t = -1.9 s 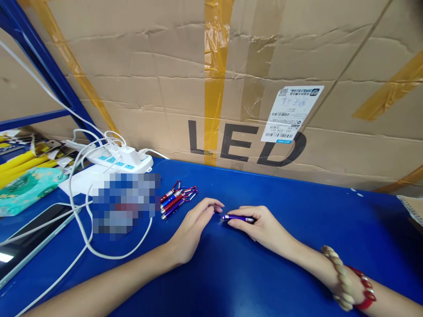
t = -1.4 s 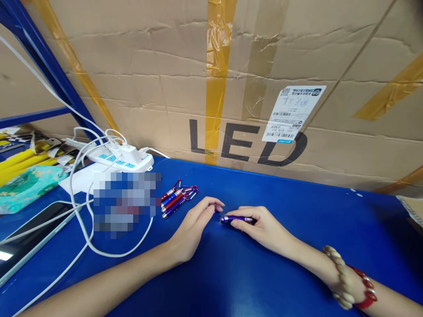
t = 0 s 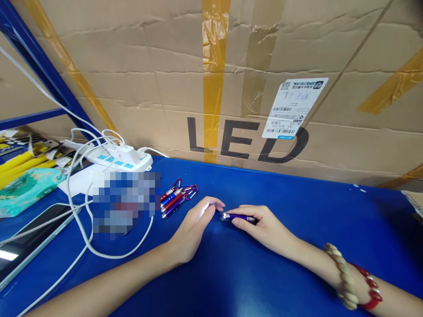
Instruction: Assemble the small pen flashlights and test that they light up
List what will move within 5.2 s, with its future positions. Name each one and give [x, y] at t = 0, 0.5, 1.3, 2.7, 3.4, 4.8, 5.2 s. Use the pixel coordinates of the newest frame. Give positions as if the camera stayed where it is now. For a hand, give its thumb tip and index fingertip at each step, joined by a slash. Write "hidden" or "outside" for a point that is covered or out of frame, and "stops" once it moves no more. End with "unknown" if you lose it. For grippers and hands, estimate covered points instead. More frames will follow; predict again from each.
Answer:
purple pen flashlight with carabiner: [242, 217] [243, 220] [239, 223] hidden [306, 203] stops
purple pen flashlight with carabiner: [176, 205] [176, 205] [176, 205] [182, 199] [211, 217] [234, 225] [240, 229]
left hand: [215, 202]/[225, 210] [215, 203]/[225, 209] [216, 204]/[225, 209] [193, 217]/[185, 198] [198, 226]/[214, 212] [223, 231]/[228, 230] [219, 220]/[221, 222]
right hand: [230, 219]/[221, 216] [229, 221]/[223, 222] [231, 216]/[222, 224] [269, 192]/[265, 189] [240, 216]/[229, 206] [235, 229]/[227, 219] [236, 226]/[224, 217]

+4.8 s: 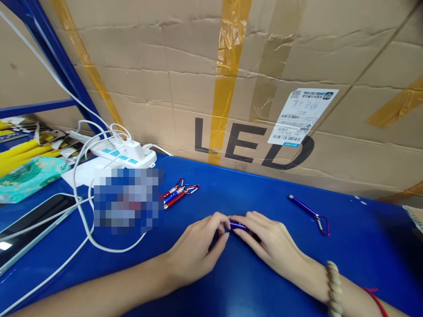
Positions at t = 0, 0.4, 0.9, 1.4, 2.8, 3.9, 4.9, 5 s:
purple pen flashlight with carabiner: [239, 226] [245, 231] [243, 245] [249, 257] [246, 265] [244, 262] [245, 240] [247, 239]
left hand: [225, 232]/[230, 232] [221, 221]/[224, 223] [222, 225]/[222, 231] [225, 230]/[227, 237] [210, 217]/[221, 230] [213, 214]/[220, 224] stops
right hand: [237, 231]/[229, 220] [238, 228]/[226, 218] [231, 240]/[220, 223] [231, 239]/[219, 234] [227, 250]/[219, 238] [228, 258]/[218, 243] [231, 239]/[221, 229] [231, 239]/[222, 230]

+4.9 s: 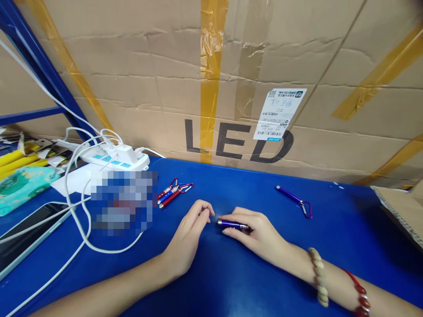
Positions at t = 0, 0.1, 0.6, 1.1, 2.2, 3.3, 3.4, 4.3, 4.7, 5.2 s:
purple pen flashlight with carabiner: [235, 225] [236, 224] [237, 228] [237, 226] [234, 222] [234, 229] [234, 227] [234, 225] [266, 199] [281, 195]
red pen flashlight with carabiner: [172, 196] [172, 196] [172, 196] [172, 196] [172, 196] [172, 196] [172, 196] [172, 196] [177, 190] [219, 227]
left hand: [208, 207]/[213, 218] [208, 207]/[213, 218] [209, 207]/[213, 217] [206, 205]/[212, 213] [210, 207]/[214, 218] [210, 210]/[214, 219] [210, 210]/[215, 219] [206, 209]/[210, 210] [184, 196]/[180, 191] [218, 223]/[227, 222]
right hand: [224, 229]/[215, 221] [224, 229]/[216, 222] [224, 230]/[219, 229] [228, 231]/[218, 224] [228, 219]/[219, 221] [223, 236]/[216, 229] [224, 232]/[215, 227] [229, 223]/[218, 221] [266, 200]/[261, 197] [291, 192]/[284, 197]

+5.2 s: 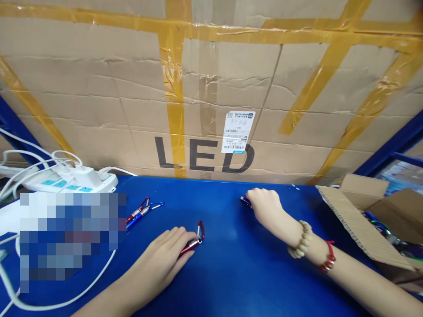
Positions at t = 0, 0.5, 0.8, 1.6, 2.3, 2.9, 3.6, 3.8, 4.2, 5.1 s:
red pen flashlight with carabiner: [190, 247] [190, 250] [194, 249] [201, 245] [201, 246] [197, 244] [197, 250] [201, 248] [204, 245] [210, 242]
left hand: [188, 243]/[198, 240] [190, 246]/[185, 254] [196, 245]/[187, 253] [193, 241]/[197, 245] [191, 241]/[190, 252] [193, 243]/[193, 245] [188, 246]/[193, 240] [181, 239]/[189, 237] [178, 231]/[189, 226] [177, 227]/[193, 219]
right hand: [256, 200]/[252, 205] [239, 200]/[238, 200] [201, 250]/[197, 235] [197, 251]/[195, 241] [196, 250]/[198, 246] [196, 241]/[187, 241] [195, 247]/[202, 259] [194, 248]/[201, 255] [195, 250]/[192, 248] [197, 247]/[196, 251]

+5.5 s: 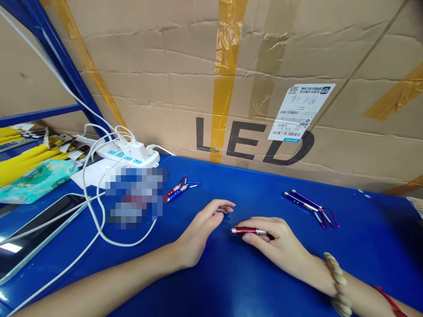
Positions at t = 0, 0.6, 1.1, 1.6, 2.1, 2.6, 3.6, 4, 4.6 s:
red pen flashlight with carabiner: [252, 231] [250, 230] [248, 230] [250, 244] [252, 242] [250, 235] [248, 230] [249, 222] [255, 205]
left hand: [224, 211]/[237, 208] [219, 206]/[234, 208] [219, 206]/[233, 208] [220, 207]/[232, 209] [220, 208]/[233, 211] [221, 209]/[233, 213] [221, 208]/[233, 214] [222, 208]/[230, 213] [221, 223]/[229, 215]
right hand: [241, 235]/[232, 234] [242, 230]/[231, 225] [244, 228]/[230, 225] [235, 252]/[230, 246] [237, 248]/[232, 243] [238, 238]/[229, 231] [242, 230]/[229, 223] [245, 219]/[232, 210] [266, 207]/[249, 195]

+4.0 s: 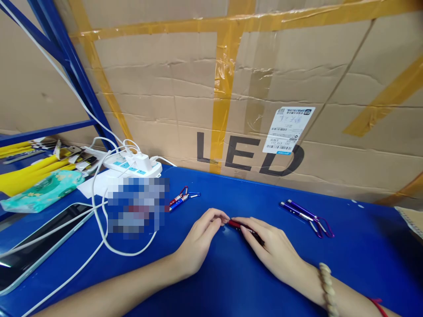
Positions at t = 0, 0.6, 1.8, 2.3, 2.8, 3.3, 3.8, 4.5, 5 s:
red pen flashlight with carabiner: [246, 230] [252, 214] hidden [296, 216] stops
blue pen flashlight with carabiner: [180, 202] [180, 202] [180, 202] [181, 204] [204, 209] [234, 235] [240, 244] [247, 242] [239, 244]
left hand: [221, 216]/[229, 221] [221, 232]/[228, 224] [210, 225]/[199, 199] [205, 225]/[196, 200] [210, 231]/[220, 217] [222, 245]/[243, 251] [227, 240]/[233, 242] [232, 238]/[231, 244] [228, 242]/[229, 257]
right hand: [244, 228]/[231, 219] [263, 217]/[248, 205] [270, 216]/[262, 199] [252, 225]/[245, 218] [250, 226]/[241, 218] [249, 229]/[239, 218] [237, 247]/[234, 239] [241, 245]/[236, 233] [241, 241]/[230, 241]

